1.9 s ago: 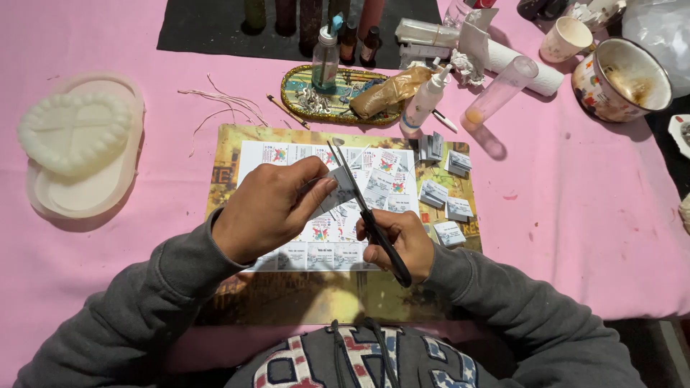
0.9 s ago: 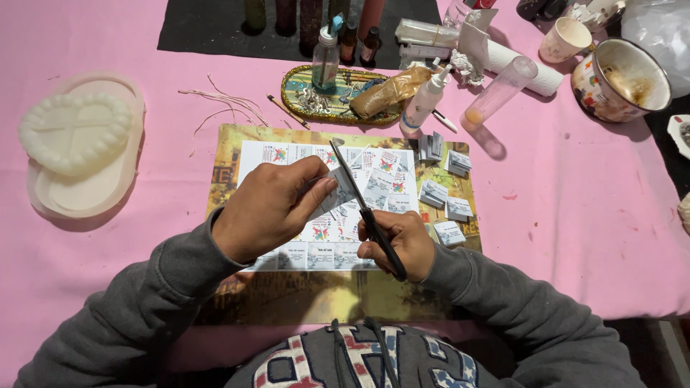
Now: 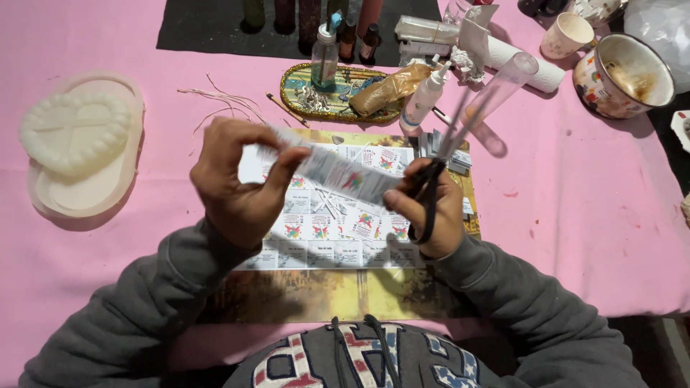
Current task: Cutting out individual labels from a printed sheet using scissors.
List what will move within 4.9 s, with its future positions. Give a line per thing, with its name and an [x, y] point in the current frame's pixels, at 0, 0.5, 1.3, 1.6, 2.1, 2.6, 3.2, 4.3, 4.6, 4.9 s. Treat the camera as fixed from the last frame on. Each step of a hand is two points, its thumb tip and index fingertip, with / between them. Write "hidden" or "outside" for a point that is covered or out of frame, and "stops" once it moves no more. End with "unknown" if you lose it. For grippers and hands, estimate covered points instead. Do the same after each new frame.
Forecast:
black-handled scissors: [437, 169] [415, 186] [378, 213] [373, 220] stops
printed paper label strip: [336, 172] [332, 156] [314, 103] [322, 107] [326, 112] [328, 113] [326, 112] [321, 107] [324, 108] [329, 116]
left hand: [304, 149]/[273, 143] [344, 197]/[340, 184] [331, 184]/[323, 132] [335, 186]/[330, 137] [339, 189]/[335, 141] [339, 190]/[335, 142] [339, 190]/[335, 142] [337, 188]/[330, 140] [339, 191]/[334, 141] [341, 194]/[337, 145]
right hand: [392, 199]/[407, 175] [370, 222]/[386, 197] [385, 248]/[355, 221] [379, 261]/[353, 233] [376, 262]/[354, 233] [377, 258]/[354, 233] [375, 256]/[355, 232] [360, 252]/[361, 237] [356, 250]/[362, 240] [355, 244]/[363, 244]

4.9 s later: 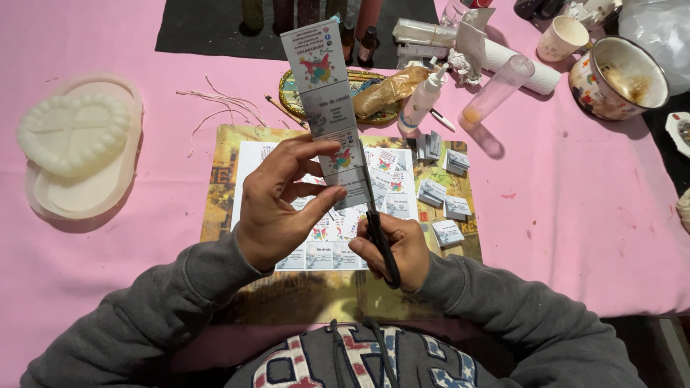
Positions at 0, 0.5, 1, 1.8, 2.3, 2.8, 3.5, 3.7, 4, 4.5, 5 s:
printed paper label strip: [329, 116] [339, 127] [345, 135] [332, 154] [341, 161] [347, 170] [350, 174] [337, 180] [339, 186] [346, 191] [353, 197]
left hand: [341, 194]/[337, 145] [346, 202]/[345, 152] [351, 206]/[351, 159] [331, 183]/[328, 149] [339, 191]/[339, 158] [343, 198]/[344, 164] [349, 204]/[347, 170] [330, 184]/[324, 150] [331, 187]/[327, 156] [337, 195]/[335, 164] [343, 201]/[343, 171]
right hand: [354, 244]/[362, 244] [358, 240]/[361, 240] [363, 240]/[360, 235] [358, 242]/[348, 238] [356, 240]/[348, 232] [359, 243]/[351, 233] [369, 249]/[356, 235] [358, 250]/[350, 242] [357, 248]/[346, 236] [360, 249]/[349, 231] [352, 252]/[348, 231]

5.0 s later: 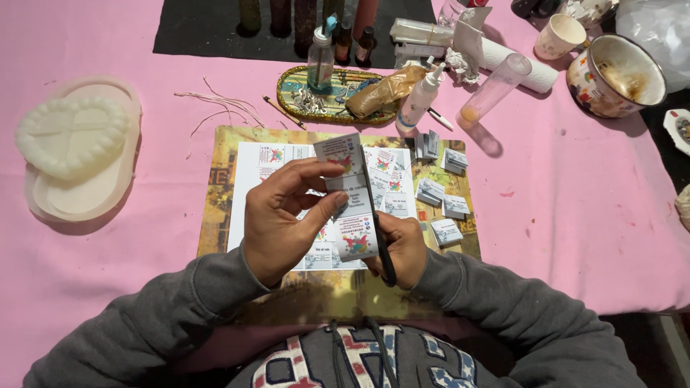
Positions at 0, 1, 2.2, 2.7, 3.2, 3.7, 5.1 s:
printed paper label strip: [350, 197] [358, 207] [322, 178] [332, 185] stops
left hand: [341, 200]/[341, 171] [350, 212]/[352, 182] [311, 164]/[311, 161] [321, 177]/[319, 168] [324, 181]/[322, 168] stops
right hand: [351, 252]/[347, 231] [354, 250]/[350, 230] [385, 259]/[361, 228] [380, 264]/[359, 235] [378, 263]/[357, 236] [377, 262]/[356, 231] [364, 256]/[360, 238]

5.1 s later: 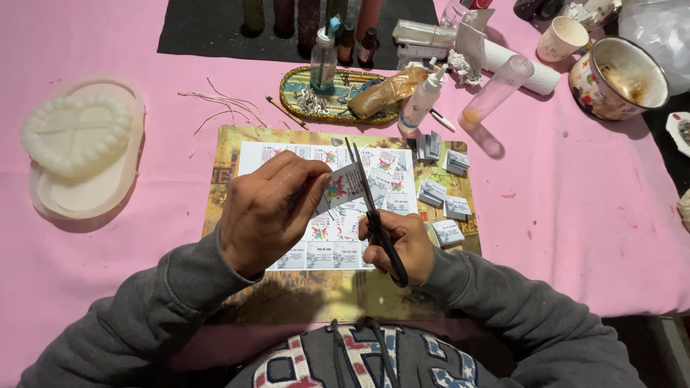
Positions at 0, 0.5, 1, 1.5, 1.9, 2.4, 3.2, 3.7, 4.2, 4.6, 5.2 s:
black-handled scissors: [374, 217] [374, 216] [394, 205] [429, 154] [489, 161] [379, 228] stops
printed paper label strip: [340, 188] [340, 188] [325, 173] [362, 207] [353, 162] [366, 173] [372, 189] stops
left hand: [327, 182]/[325, 172] [328, 184]/[326, 174] [310, 158]/[301, 163] [355, 197]/[346, 199] [325, 183]/[324, 177] [342, 195]/[346, 166] [349, 201]/[355, 176] stops
right hand: [366, 256]/[363, 238] [361, 253]/[363, 238] [387, 243]/[401, 216] [389, 193]/[398, 167] [446, 171]/[444, 166] [389, 265]/[360, 238] stops

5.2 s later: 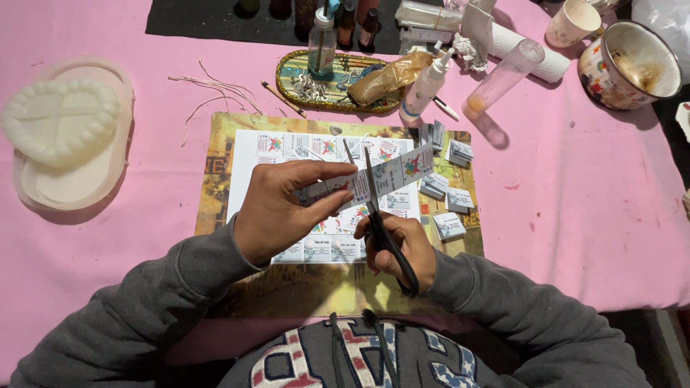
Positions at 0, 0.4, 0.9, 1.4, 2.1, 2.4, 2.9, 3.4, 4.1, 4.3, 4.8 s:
printed paper label strip: [368, 181] [368, 181] [368, 182] [368, 182] [367, 181] [368, 181] [364, 178] [364, 177] [363, 177] [335, 187] [314, 165]
left hand: [347, 197]/[354, 171] [347, 196]/[354, 170] [347, 196]/[354, 170] [347, 195]/[354, 169] [347, 196]/[354, 170] [346, 196]/[355, 170] [343, 192]/[352, 167] [343, 193]/[352, 166] [344, 192]/[350, 165] [345, 193]/[350, 167] [315, 158]/[315, 153]
right hand: [383, 260]/[359, 235] [384, 261]/[360, 234] [384, 259]/[360, 234] [384, 259]/[360, 234] [384, 259]/[359, 232] [385, 259]/[359, 231] [380, 257]/[361, 238] [372, 253]/[365, 240] [364, 254]/[366, 239] [362, 251]/[366, 239] [373, 237]/[391, 198]

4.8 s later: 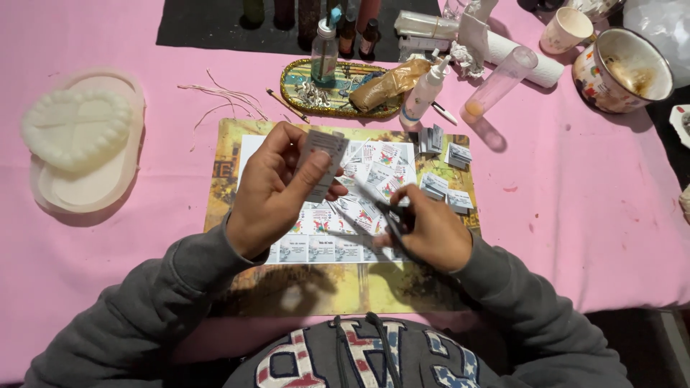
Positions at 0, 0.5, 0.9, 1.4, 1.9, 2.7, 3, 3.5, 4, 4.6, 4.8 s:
black-handled scissors: [388, 214] [367, 237] stops
printed paper label strip: [320, 166] [341, 182] [357, 179] [352, 191] [358, 180] [362, 189] [360, 190] [362, 192] [362, 194] [361, 192] [362, 199]
left hand: [321, 158]/[320, 155] [342, 177]/[343, 176] [364, 209]/[333, 129] [355, 210]/[355, 178] [349, 196]/[347, 176] [353, 207]/[357, 200] [352, 201]/[357, 197] [351, 202]/[354, 203] [351, 200]/[353, 202] stops
right hand: [376, 237]/[393, 199] [366, 242]/[370, 205] [367, 190]/[373, 158] [370, 211]/[368, 173] [368, 195]/[366, 178] [372, 189]/[370, 184] [372, 190]/[371, 182] [371, 196]/[368, 176] [373, 191]/[368, 169] [371, 196]/[366, 182] [374, 200]/[374, 192]

